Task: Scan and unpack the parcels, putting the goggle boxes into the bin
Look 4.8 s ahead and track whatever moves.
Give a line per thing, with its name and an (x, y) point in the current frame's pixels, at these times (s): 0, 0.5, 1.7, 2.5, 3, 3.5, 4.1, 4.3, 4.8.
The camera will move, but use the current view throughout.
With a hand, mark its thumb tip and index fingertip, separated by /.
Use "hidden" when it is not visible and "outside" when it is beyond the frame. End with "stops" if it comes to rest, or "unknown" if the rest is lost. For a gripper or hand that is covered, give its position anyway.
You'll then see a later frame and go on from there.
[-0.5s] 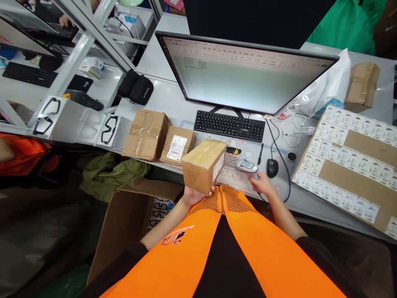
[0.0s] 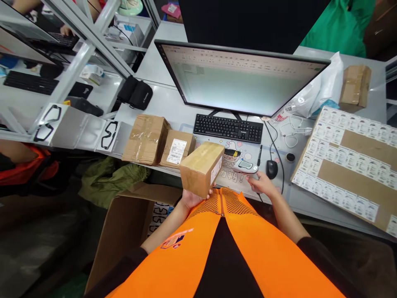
taped brown cardboard parcel: (202, 168) hidden (208, 167) (214, 177) (214, 177) (215, 166) (218, 168) (218, 168) (215, 160)
yellow and black utility knife: (231, 153) (231, 153) (231, 153) (226, 151) (227, 149) (242, 168) (245, 177) (243, 182) (251, 182)
right hand: (245, 179)/(247, 180) (249, 182)/(246, 182) (250, 147)/(252, 141) (229, 162)/(228, 154) (229, 153)/(229, 149) (240, 162)/(239, 163) (239, 165)/(240, 159) (239, 170)/(239, 164) (248, 173)/(250, 167)

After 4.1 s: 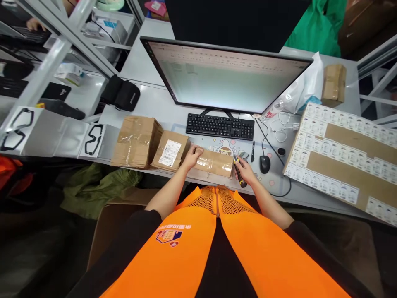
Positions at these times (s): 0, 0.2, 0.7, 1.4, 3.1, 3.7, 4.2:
taped brown cardboard parcel: (213, 166) (213, 165) (209, 158) (217, 169) (207, 167) (217, 166) (210, 171)
yellow and black utility knife: (239, 173) (238, 178) (246, 177) (241, 183) hidden (218, 150) (223, 153)
left hand: (201, 149)/(201, 150) (201, 149)/(202, 150) (195, 160)/(194, 159) (214, 158)/(209, 152) (200, 174)/(191, 159) (208, 165)/(211, 157) (209, 157)/(212, 153)
right hand: (234, 161)/(233, 155) (233, 166)/(233, 161) (243, 169)/(244, 163) (237, 172)/(236, 171) unknown

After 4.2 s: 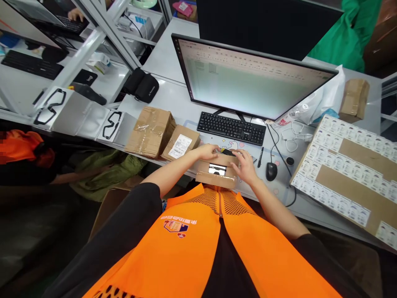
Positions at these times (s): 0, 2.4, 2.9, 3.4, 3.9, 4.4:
taped brown cardboard parcel: (217, 171) (233, 192) hidden hidden hidden hidden
white and grey goggle box: (217, 170) hidden (222, 174) (221, 172) (218, 162) (210, 156)
left hand: (218, 156)/(221, 153) (213, 162)/(211, 162) (229, 176)/(232, 164) (214, 179)/(221, 160) (208, 175)/(209, 155) (209, 162)/(216, 165)
right hand: (231, 164)/(228, 156) (274, 202)/(258, 187) unknown

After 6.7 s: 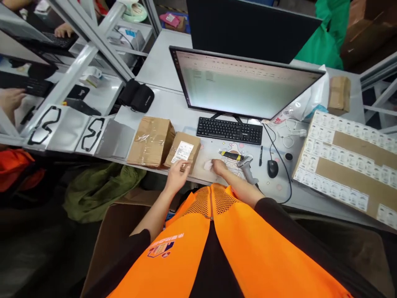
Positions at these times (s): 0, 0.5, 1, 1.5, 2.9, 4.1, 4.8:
small cardboard parcel with white label: (184, 151) (188, 151) (185, 154) (199, 161) (212, 171) (205, 167) (205, 167)
crumpled white paper: (208, 166) (319, 223) hidden hidden hidden hidden hidden
left hand: (189, 167)/(190, 165) (199, 158)/(181, 145) (193, 164)/(172, 149) (198, 177)/(188, 156) (205, 190)/(200, 165) (200, 187)/(192, 164) (199, 186)/(192, 165)
right hand: (213, 165)/(211, 165) (321, 220)/(315, 219) (283, 179)/(283, 177) (243, 175)/(251, 167) (248, 175)/(250, 170) (248, 170)/(256, 165) (242, 145)/(245, 139)

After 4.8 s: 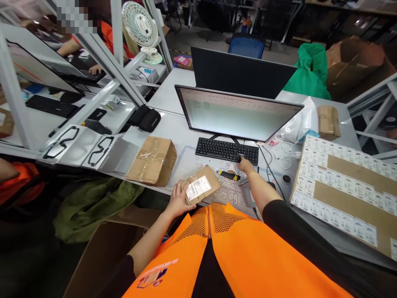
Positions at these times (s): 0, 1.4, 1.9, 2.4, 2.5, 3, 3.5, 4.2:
small cardboard parcel with white label: (200, 185) (190, 190) (194, 196) (199, 183) (202, 184) (204, 187) (207, 185) (206, 193)
yellow and black utility knife: (229, 175) (216, 197) (214, 214) (229, 195) (229, 196) (223, 204) (233, 205) hidden
left hand: (193, 206)/(188, 183) (186, 175)/(186, 175) (186, 175)/(187, 175) (194, 196)/(197, 197) (194, 176)/(196, 170) (193, 171)/(196, 166) (193, 174)/(194, 168) (189, 187)/(194, 188)
right hand: (238, 164)/(241, 158) (212, 200)/(216, 199) (210, 216)/(214, 215) (224, 194)/(230, 196) (222, 195)/(229, 197) (216, 203)/(221, 205) (228, 208)/(232, 208) (188, 202)/(199, 197)

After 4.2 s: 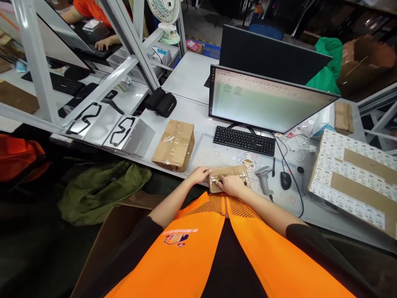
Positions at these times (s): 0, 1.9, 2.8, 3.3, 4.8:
small cardboard parcel with white label: (228, 178) (231, 178) (225, 181) (225, 180) (229, 187)
purple product box: hidden hidden (229, 177) hidden (231, 188)
left hand: (212, 171)/(215, 172) (222, 176)/(225, 171) (223, 164)/(220, 169) (245, 175)/(248, 171) (228, 192)/(231, 184)
right hand: (213, 184)/(222, 181) (249, 166)/(249, 164) (236, 192)/(228, 182) (240, 180)/(244, 172) (237, 196)/(233, 195)

